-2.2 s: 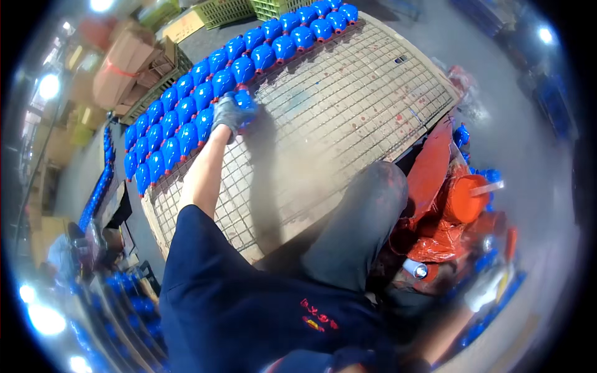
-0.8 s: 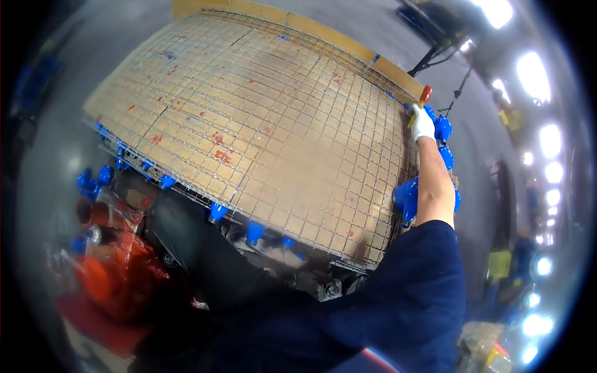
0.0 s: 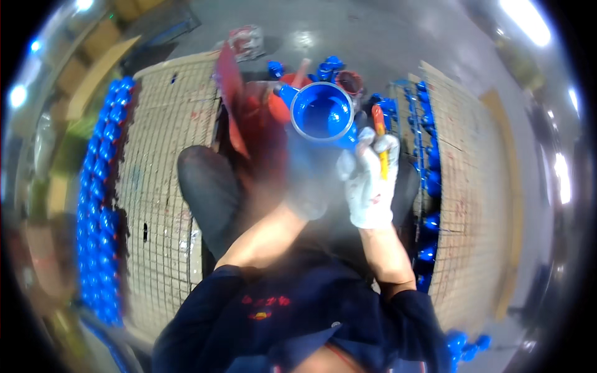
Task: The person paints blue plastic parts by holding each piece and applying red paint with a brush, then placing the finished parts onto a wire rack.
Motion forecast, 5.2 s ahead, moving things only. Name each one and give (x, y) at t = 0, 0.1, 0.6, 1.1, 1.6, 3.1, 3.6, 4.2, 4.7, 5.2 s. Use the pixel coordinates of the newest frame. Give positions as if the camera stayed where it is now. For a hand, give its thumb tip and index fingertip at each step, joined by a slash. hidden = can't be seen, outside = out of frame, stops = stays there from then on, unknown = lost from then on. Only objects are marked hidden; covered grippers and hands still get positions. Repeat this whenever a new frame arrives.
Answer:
yellow-handled paint brush: (381, 140) (347, 147) (358, 126) (374, 129) (391, 139) (337, 140) (327, 117) (327, 100) (331, 105) (344, 147)
blue valve housing: (322, 114) (283, 116) (258, 140) (268, 168) (296, 166) (276, 161) (242, 86) (253, 97) (299, 157) (273, 132)
left hand: (290, 125)/(339, 104) (254, 123)/(308, 104) (255, 166)/(261, 125) (251, 149)/(283, 149) (275, 185)/(295, 143) (261, 154)/(303, 158) (197, 93)/(247, 78) (263, 112)/(237, 87) (293, 177)/(289, 150) (286, 158)/(253, 113)
right hand: (364, 147)/(381, 146) (330, 157)/(342, 154) (367, 133)/(360, 119) (373, 136)/(377, 125) (393, 145)/(396, 134) (333, 150)/(339, 138) (324, 121)/(321, 114) (322, 106)/(322, 97) (327, 87)/(330, 91) (317, 158)/(327, 141)

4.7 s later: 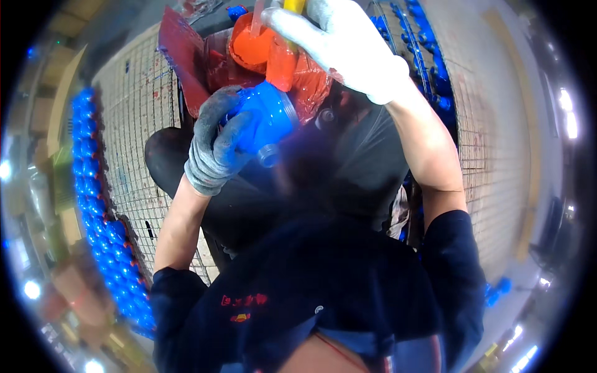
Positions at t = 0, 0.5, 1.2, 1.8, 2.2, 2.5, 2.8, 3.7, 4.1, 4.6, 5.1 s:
yellow-handled paint brush: (288, 37) (318, 95) (331, 43) (279, 33) (288, 58) (296, 38) (291, 34) (227, 52) (274, 56) (233, 66) (248, 61)
blue valve housing: (261, 119) (215, 100) (168, 100) (261, 123) (200, 105) (158, 86) (109, 126) (153, 99) (198, 76) (99, 128) (103, 216)
left hand: (270, 138)/(250, 111) (253, 120)/(198, 78) (152, 80)/(189, 65) (271, 141)/(247, 84) (192, 94)/(239, 78) (157, 79)/(194, 51) (112, 119)/(142, 84) (164, 87)/(172, 74) (193, 66)/(208, 57) (103, 129)/(137, 96) (120, 201)/(106, 210)
right hand: (272, 15)/(283, 19) (284, 118)/(288, 93) (330, 67)/(326, 49) (261, 37)/(270, 32) (291, 64)/(288, 56) (295, 47)/(290, 39) (294, 43)/(291, 36) (229, 71)/(210, 55) (266, 71)/(256, 52) (236, 75)/(223, 68) (246, 71)/(233, 73)

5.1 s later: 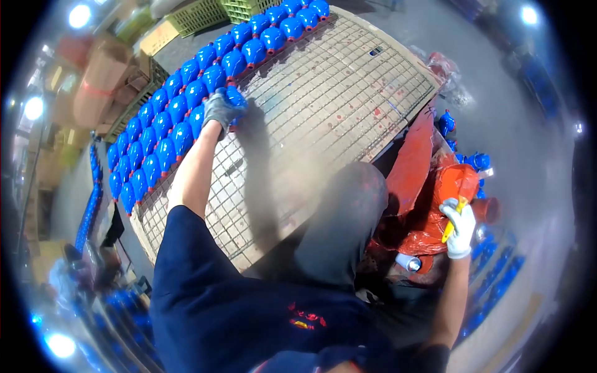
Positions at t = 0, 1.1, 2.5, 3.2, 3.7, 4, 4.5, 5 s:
yellow-handled paint brush: (455, 216) outside (478, 295) (471, 304) (467, 295) (460, 265) (458, 232) (478, 243)
blue valve housing: hidden outside (418, 267) (411, 288) (402, 257) (422, 251) (463, 184) (455, 197)
left hand: (246, 108)/(223, 91) (426, 109)/(442, 97) (412, 289)/(425, 244) (395, 286)/(433, 282) (398, 232)/(413, 243) (405, 255)/(434, 271) (449, 161)/(474, 177) (457, 208)/(455, 172)
right hand: (446, 216)/(444, 209) outside (462, 295)/(476, 285) (477, 300)/(471, 297) (457, 300)/(469, 297) (452, 270)/(461, 268) (456, 232)/(458, 224) (474, 244)/(480, 240)

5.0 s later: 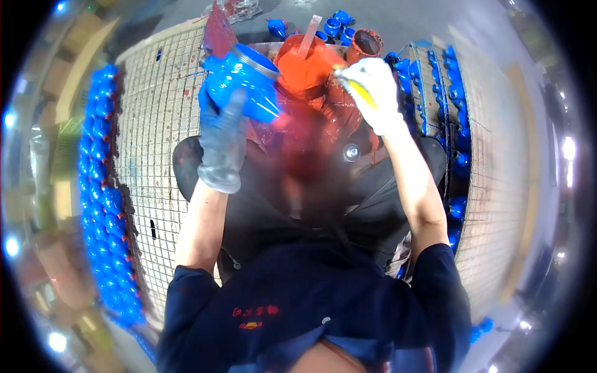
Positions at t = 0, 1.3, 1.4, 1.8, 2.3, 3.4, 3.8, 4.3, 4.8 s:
yellow-handled paint brush: (347, 78) (349, 136) (343, 124) (403, 74) (354, 86) (367, 56) (223, 105) (236, 87) (356, 78)
blue valve housing: (243, 84) (245, 117) (231, 116) (278, 132) (323, 168) (125, 126) (139, 99) (132, 101) (110, 177)
left hand: (241, 92)/(228, 69) (221, 91)/(261, 89) (224, 90)/(257, 92) (279, 129)/(258, 86) (315, 178)/(303, 120) (118, 129)/(141, 100) (126, 98)/(146, 84) (125, 97)/(146, 82) (127, 166)/(108, 170)
right hand: (347, 83)/(343, 74) (345, 155)/(344, 138) (346, 146)/(343, 132) (400, 75)/(394, 59) (342, 87)/(347, 82) (369, 63)/(367, 53) (242, 124)/(224, 119) (253, 104)/(235, 97) (359, 96)/(353, 85)

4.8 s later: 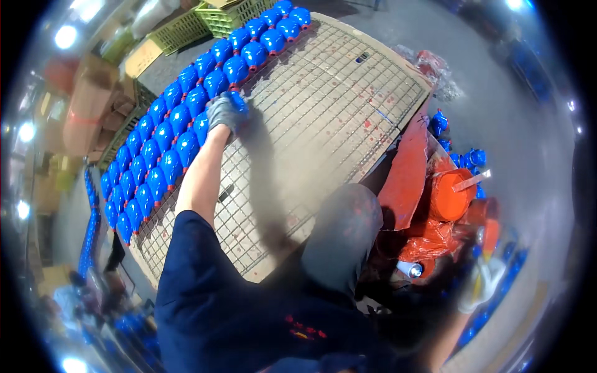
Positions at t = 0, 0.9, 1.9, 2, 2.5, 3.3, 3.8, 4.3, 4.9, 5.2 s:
yellow-handled paint brush: (485, 256) hidden (520, 348) (521, 316) (480, 316) (471, 319) (463, 279) (459, 233) (482, 253) (506, 281)
blue valve housing: hidden hidden (468, 346) (451, 326) (419, 294) (414, 298) (437, 293) (460, 195) (445, 227) (441, 277)
left hand: (253, 111)/(230, 94) (355, 114)/(346, 80) (475, 341)/(487, 314) (458, 311)/(466, 310) (406, 307)/(435, 277) (406, 319)/(423, 270) (427, 293)/(454, 303) (447, 173)/(475, 178) (444, 245)/(446, 203) (425, 279)/(453, 275)
right hand: (475, 266)/(481, 260) outside (500, 353)/(507, 349) (512, 327)/(519, 307) (480, 314)/(487, 306) (464, 316)/(469, 309) (456, 283)/(464, 280) (457, 236)/(457, 228) (477, 253)/(483, 252) (512, 280)/(510, 273)

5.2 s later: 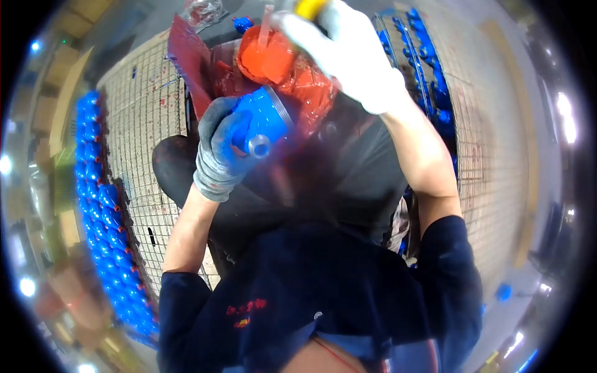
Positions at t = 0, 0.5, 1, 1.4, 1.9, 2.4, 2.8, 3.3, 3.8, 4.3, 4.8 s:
yellow-handled paint brush: (294, 33) (314, 61) (305, 119) (348, 78) (299, 63) (323, 68) (299, 57) (342, 41) (355, 48) (454, 66) (470, 307)
blue valve housing: (259, 121) (261, 128) (211, 110) (203, 105) (277, 140) (240, 132) (200, 89) (145, 95) (112, 165) hidden hidden
left hand: (268, 137)/(243, 110) (277, 145)/(245, 111) (166, 104)/(215, 76) (182, 84)/(214, 75) (286, 165)/(272, 107) (207, 109)/(245, 100) (187, 88)/(226, 63) (120, 109)/(148, 79) (115, 157)/(105, 167) (124, 131)/(106, 128) (173, 45)/(151, 29)
right hand: (281, 21)/(295, 23) (292, 72)/(300, 59) (302, 140)/(294, 123) (354, 98)/(340, 77) (277, 45)/(306, 60) (319, 69)/(312, 57) (298, 59)/(294, 51) (347, 49)/(343, 42) (360, 60)/(358, 52) (434, 85)/(432, 62) (457, 302)/(467, 299)

